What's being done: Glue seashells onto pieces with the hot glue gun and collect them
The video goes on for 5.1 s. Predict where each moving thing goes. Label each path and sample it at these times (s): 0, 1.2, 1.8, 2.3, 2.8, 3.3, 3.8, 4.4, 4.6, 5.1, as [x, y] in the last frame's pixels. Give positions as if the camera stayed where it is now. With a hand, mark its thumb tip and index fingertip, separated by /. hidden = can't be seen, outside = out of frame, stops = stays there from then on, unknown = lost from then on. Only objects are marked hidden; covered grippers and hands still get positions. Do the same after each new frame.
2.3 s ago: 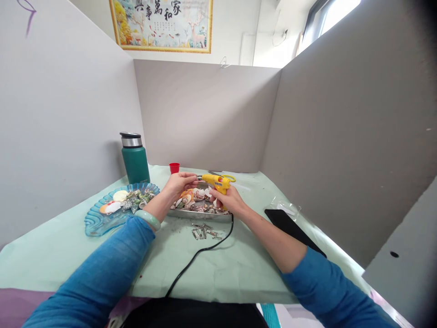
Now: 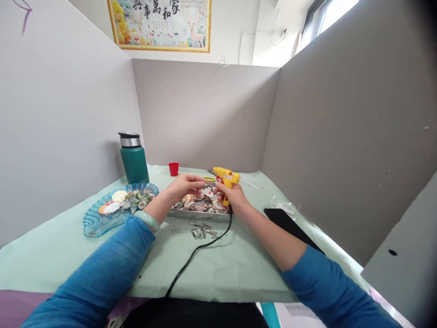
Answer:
small metal clip piece with shell: [204, 183] hidden [208, 187] stops
left hand: [204, 183]/[206, 182] [210, 210]/[212, 208] [208, 186]/[211, 183] [212, 189]/[211, 184] [215, 190]/[210, 186] [216, 191]/[209, 187] [213, 187]/[210, 183] stops

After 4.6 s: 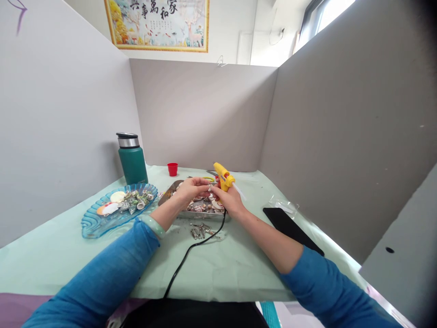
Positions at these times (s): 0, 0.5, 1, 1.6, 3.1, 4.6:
left hand: [214, 188]/[211, 185] [213, 188]/[211, 185] [214, 188]/[213, 184] [215, 189]/[213, 184] [211, 187]/[208, 186] [208, 211]/[214, 212]

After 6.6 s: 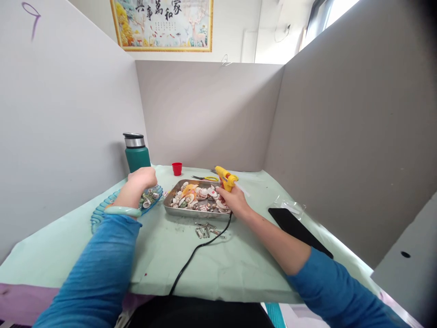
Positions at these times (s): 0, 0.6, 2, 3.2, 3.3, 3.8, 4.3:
small white seashell piece: hidden hidden [210, 189] [198, 181] stops
left hand: [155, 185]/[155, 184] [205, 201]/[210, 203] [211, 193]/[211, 188] [199, 182]/[199, 178] stops
right hand: [217, 189]/[219, 185] [218, 188]/[220, 184] [216, 189]/[218, 185] [214, 189]/[217, 201] [213, 191]/[217, 203] [212, 191]/[216, 201] [212, 190]/[215, 199]

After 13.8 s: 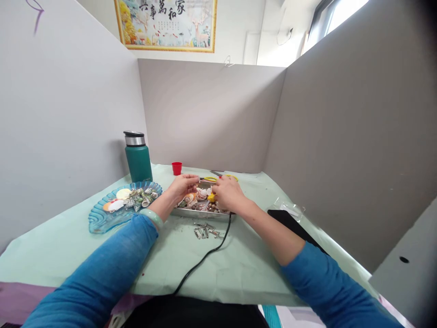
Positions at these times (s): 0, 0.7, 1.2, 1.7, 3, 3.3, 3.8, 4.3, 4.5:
right hand: [217, 197]/[215, 195] [212, 200]/[212, 201] [210, 176]/[208, 176] [208, 179]/[207, 177] [213, 205]/[212, 205] [210, 200]/[208, 202] [209, 179]/[208, 178] stops

